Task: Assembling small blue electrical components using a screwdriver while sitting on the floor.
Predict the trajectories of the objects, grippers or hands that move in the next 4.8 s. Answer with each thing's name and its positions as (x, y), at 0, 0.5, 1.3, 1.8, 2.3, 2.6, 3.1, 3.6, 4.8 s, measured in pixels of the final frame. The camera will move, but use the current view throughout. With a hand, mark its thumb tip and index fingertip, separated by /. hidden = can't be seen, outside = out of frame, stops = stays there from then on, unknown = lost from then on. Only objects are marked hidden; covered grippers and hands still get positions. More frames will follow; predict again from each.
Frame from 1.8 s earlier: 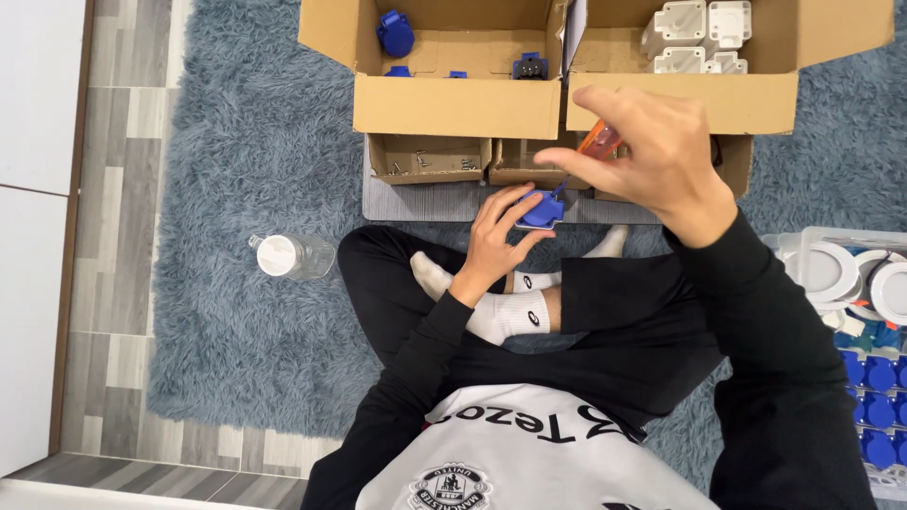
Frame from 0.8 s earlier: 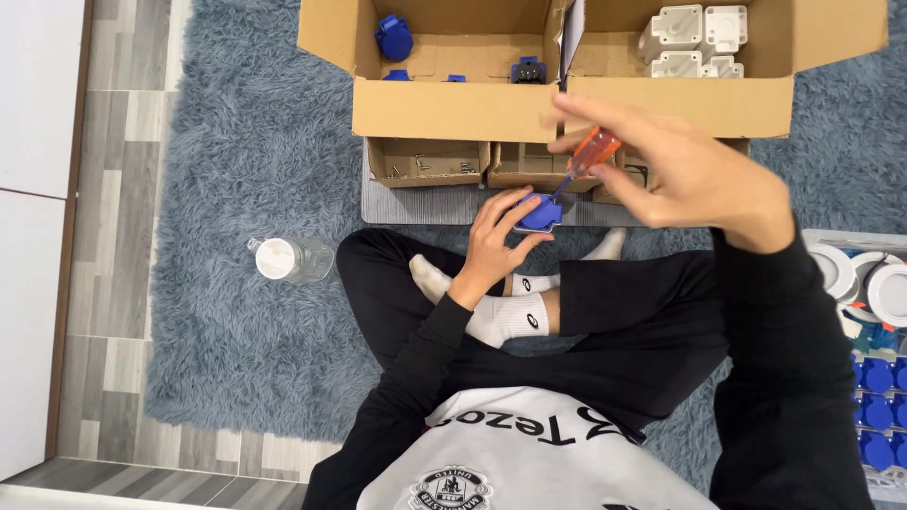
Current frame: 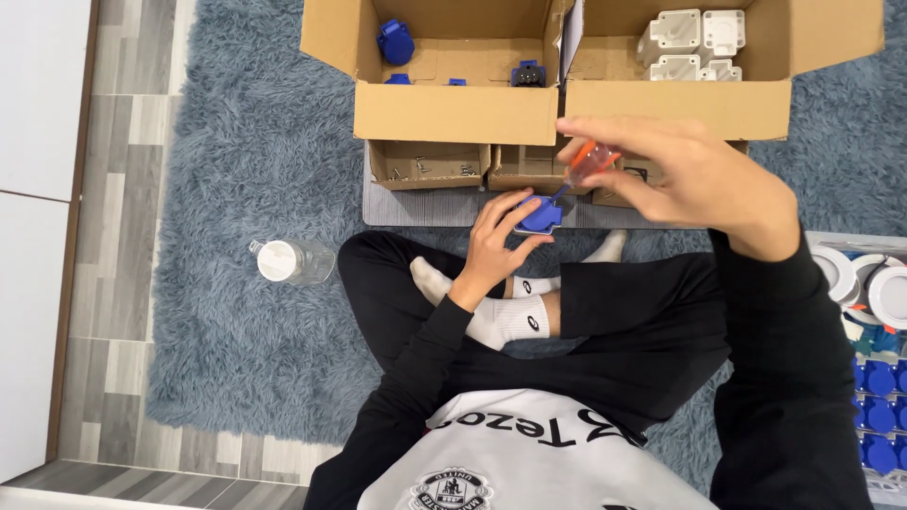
orange-handled screwdriver: (584, 167) (583, 162) (587, 170) (585, 163) (592, 140) (516, 143) (515, 150) (529, 148) (625, 248)
left hand: (551, 239)/(539, 202) (552, 238)/(540, 201) (551, 238)/(540, 201) (552, 238)/(540, 201) (555, 238)/(543, 200) (554, 231)/(546, 196) (551, 223)/(541, 191) (549, 232)/(530, 192) (488, 251)/(492, 239)
right hand: (594, 185)/(561, 123) (569, 172)/(556, 114) (602, 185)/(560, 122) (558, 155)/(576, 99) (602, 140)/(640, 96) (518, 145)/(537, 121) (522, 145)/(538, 120) (526, 146)/(537, 107) (667, 245)/(691, 220)

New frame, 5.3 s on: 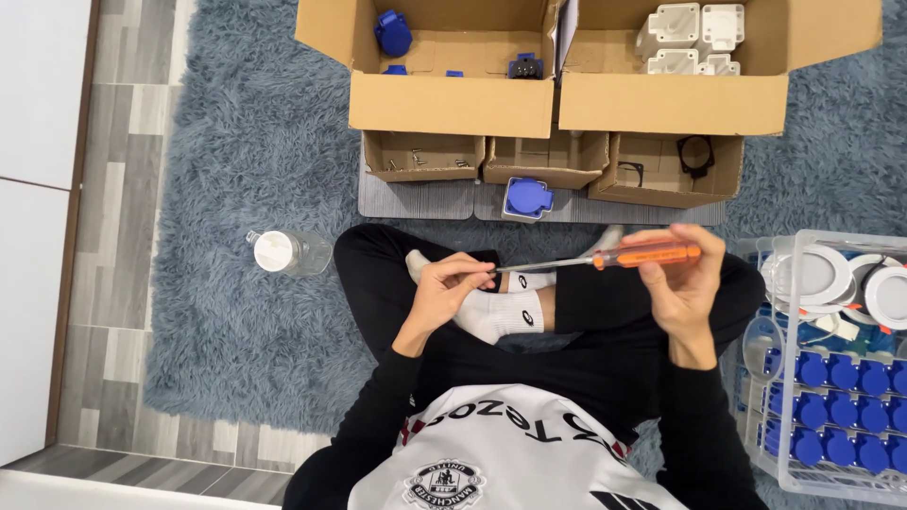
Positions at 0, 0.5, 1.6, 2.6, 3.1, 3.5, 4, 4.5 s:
orange-handled screwdriver: (612, 258) (645, 195) (578, 179) (569, 174) (565, 183) (571, 183) (562, 184) (567, 176)
small metal screw: (492, 271) (525, 215) (520, 205) hidden hidden hidden hidden hidden
left hand: (486, 275)/(492, 264) (523, 249)/(515, 208) (533, 214)/(525, 187) stops
right hand: (643, 259)/(677, 225) (663, 196)/(731, 155) (563, 183)/(597, 130) (541, 165)/(564, 131) (581, 207)/(551, 131) (535, 177)/(561, 135) (576, 209)/(542, 138) (520, 167)/(551, 122)

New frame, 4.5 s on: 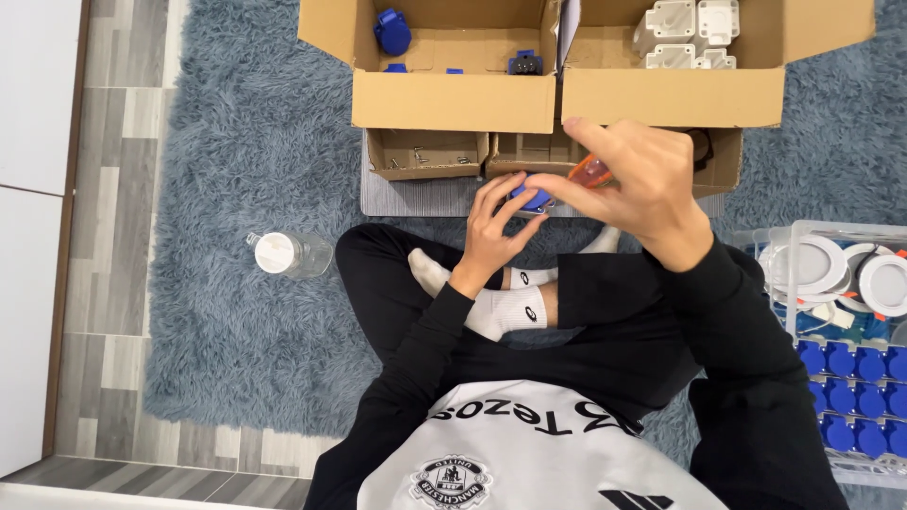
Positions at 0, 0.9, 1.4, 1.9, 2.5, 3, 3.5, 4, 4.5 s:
orange-handled screwdriver: (585, 174) (585, 175) (581, 177) (576, 178) (576, 179) (584, 178) (587, 180) (584, 178) (623, 162)
right hand: (537, 166)/(570, 121) (540, 171)/(566, 124) (575, 192)/(566, 122) (540, 171)/(562, 118) (554, 181)/(564, 133) (602, 197)/(565, 121) (551, 167)/(581, 126) (569, 186)/(581, 137) (637, 154)/(692, 95)

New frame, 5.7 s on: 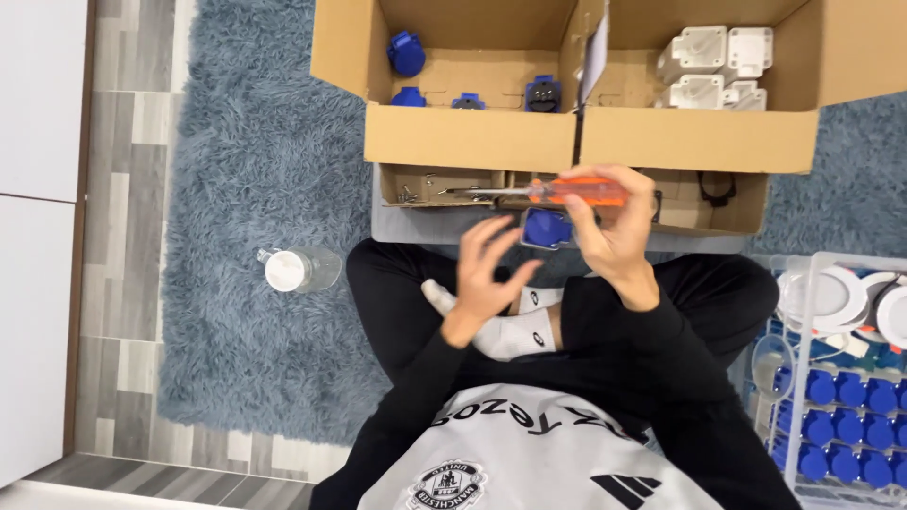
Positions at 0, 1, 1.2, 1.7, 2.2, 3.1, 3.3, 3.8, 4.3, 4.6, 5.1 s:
orange-handled screwdriver: (550, 191) (666, 269) (673, 277) (677, 290) (596, 292) (498, 224) (506, 218) (519, 218) (515, 216) (510, 212) (544, 230)
small metal screw: hidden (532, 266) (534, 273) (546, 296) hidden hidden hidden hidden hidden hidden hidden
left hand: (537, 258)/(520, 229) (529, 271)/(531, 257) (533, 280)/(538, 269) (549, 299)/(552, 296) (590, 304)/(598, 269) (510, 224)/(471, 194) (521, 221)/(487, 189) (532, 221)/(506, 190) (531, 220)/(505, 187) (525, 217)/(502, 187) (569, 259)/(555, 205)
right hand: (567, 193)/(597, 167) (716, 270)/(738, 251) (719, 278)/(747, 256) (707, 296)/(748, 259) (576, 293)/(598, 255) (547, 242)/(561, 217) stops

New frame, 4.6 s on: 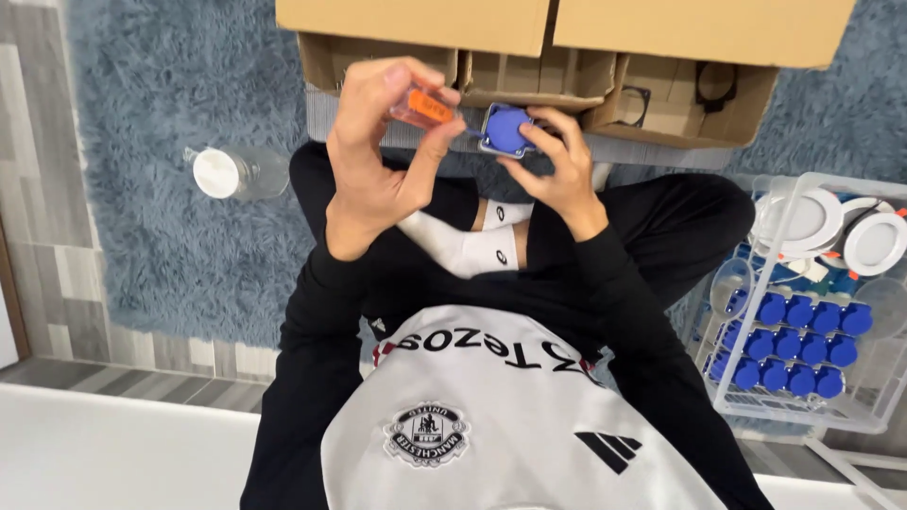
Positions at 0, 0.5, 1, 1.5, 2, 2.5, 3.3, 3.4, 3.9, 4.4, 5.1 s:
orange-handled screwdriver: (431, 112) (468, 139) (492, 139) (495, 143) (495, 147) (499, 156) (501, 161) (500, 154) stops
blue-capped socket with white base: (507, 130) (508, 136) (508, 138) (512, 140) stops
left hand: (459, 121)/(409, 72) (501, 179)/(480, 103) (506, 158)/(522, 109) (513, 155)/(535, 95) (519, 158)/(531, 102) (523, 167)/(539, 106) (526, 177)/(539, 116) (513, 164)/(537, 113) (489, 159)/(532, 118) (514, 173)/(538, 115) (491, 156)/(534, 106)

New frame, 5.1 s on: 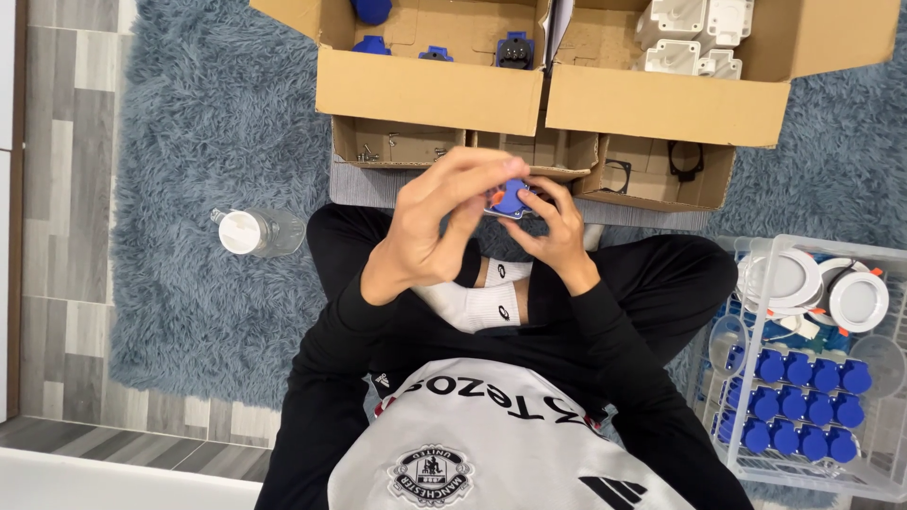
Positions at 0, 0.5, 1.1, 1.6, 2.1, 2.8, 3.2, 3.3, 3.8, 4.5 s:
left hand: (487, 199)/(519, 160) (513, 205)/(518, 160) (488, 195)/(518, 157) (509, 213)/(515, 160) (502, 206)/(515, 160) (513, 218)/(520, 166) (513, 218)/(520, 161) (500, 206)/(519, 161) (493, 203)/(520, 169) (493, 202)/(512, 160)

